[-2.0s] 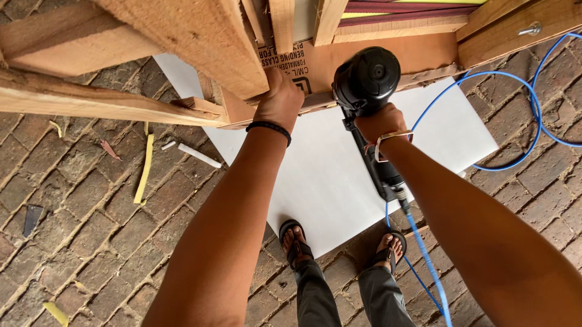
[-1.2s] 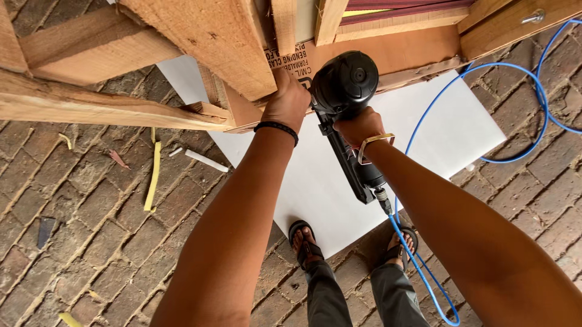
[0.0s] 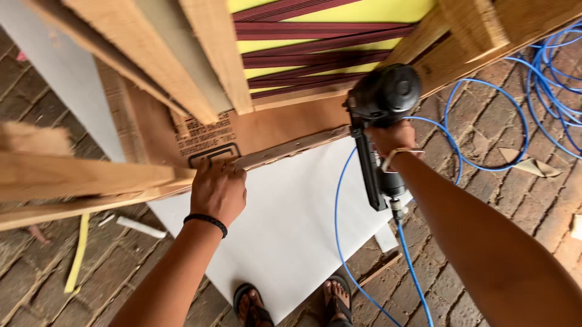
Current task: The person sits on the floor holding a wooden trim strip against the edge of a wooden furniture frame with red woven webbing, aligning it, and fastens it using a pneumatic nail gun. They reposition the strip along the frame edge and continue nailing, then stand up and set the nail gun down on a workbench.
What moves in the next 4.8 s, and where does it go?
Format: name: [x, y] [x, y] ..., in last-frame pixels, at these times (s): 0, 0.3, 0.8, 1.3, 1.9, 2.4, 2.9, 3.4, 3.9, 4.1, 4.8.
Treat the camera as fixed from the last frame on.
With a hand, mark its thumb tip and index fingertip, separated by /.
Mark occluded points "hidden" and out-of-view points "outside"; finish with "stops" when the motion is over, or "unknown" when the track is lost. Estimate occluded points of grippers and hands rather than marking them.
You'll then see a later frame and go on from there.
black pneumatic nail gun: [380, 118] [370, 123] [364, 117] [360, 139] [383, 163] [414, 178] [395, 180] [388, 178] [414, 163] [402, 134] [394, 125]
left hand: [237, 181]/[233, 181] [261, 196]/[257, 194] [265, 214]/[265, 213] [273, 223]/[273, 216] [326, 170]/[325, 171] [330, 157]/[330, 153] [358, 137]/[348, 116] [357, 153]/[358, 130] [312, 132]/[308, 137] [314, 132]/[311, 138] [320, 134]/[316, 141]
right hand: [369, 130]/[374, 128] [359, 129]/[368, 129] [353, 128]/[359, 133] [350, 151]/[354, 145] [375, 170]/[373, 152] [393, 191]/[396, 183] [386, 191]/[389, 196] [381, 189]/[389, 192] [399, 176]/[400, 159] [391, 150]/[399, 140] [381, 142]/[386, 142]

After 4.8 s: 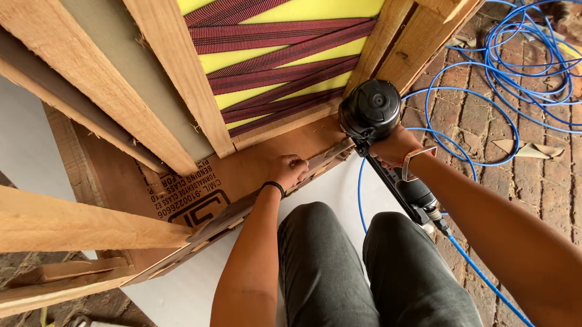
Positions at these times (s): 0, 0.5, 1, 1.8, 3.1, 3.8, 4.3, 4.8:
black pneumatic nail gun: [377, 132] [396, 142] [394, 144] [407, 187] [381, 195] [386, 195] stops
left hand: [307, 162]/[305, 171] [307, 160]/[305, 169] [308, 166]/[305, 176] [294, 166]/[294, 170] [334, 149]/[328, 142] [338, 155]/[325, 151] [339, 156]/[329, 149] [344, 164]/[330, 150]
right hand: [371, 152]/[376, 151] [385, 161]/[390, 158] [381, 164]/[384, 162] [400, 202]/[404, 198] [382, 212]/[393, 214] [386, 210]/[395, 216] stops

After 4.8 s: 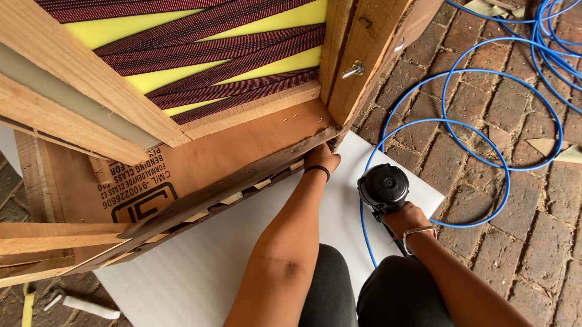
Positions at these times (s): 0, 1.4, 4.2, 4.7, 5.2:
black pneumatic nail gun: [385, 193] [352, 121] [349, 166] [355, 160] [361, 154]
left hand: [338, 156]/[325, 138] [285, 141]/[276, 130] unknown
right hand: [384, 214]/[397, 221] [351, 147]/[358, 147] [333, 177]/[335, 159] [337, 177]/[337, 156] [341, 176]/[345, 170]

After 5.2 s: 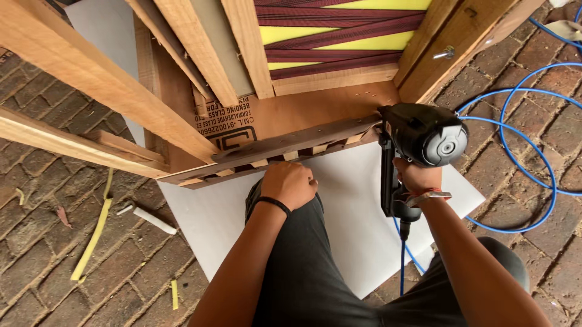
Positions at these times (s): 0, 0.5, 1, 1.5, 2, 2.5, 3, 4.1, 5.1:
black pneumatic nail gun: [418, 145] [381, 159] [373, 151] [415, 203] [477, 249] outside hidden hidden hidden
blue air hose: [514, 127] [514, 127] [514, 127] [514, 127] [514, 127] outside outside outside outside
left hand: [314, 182]/[306, 181] [310, 167]/[293, 150] [302, 164]/[293, 162] [301, 166]/[294, 168] [294, 183]/[289, 161] outside outside unknown
right hand: [394, 162]/[399, 158] [366, 181]/[369, 172] [366, 173]/[371, 173] [392, 220]/[397, 211] [434, 258]/[437, 259] outside unknown

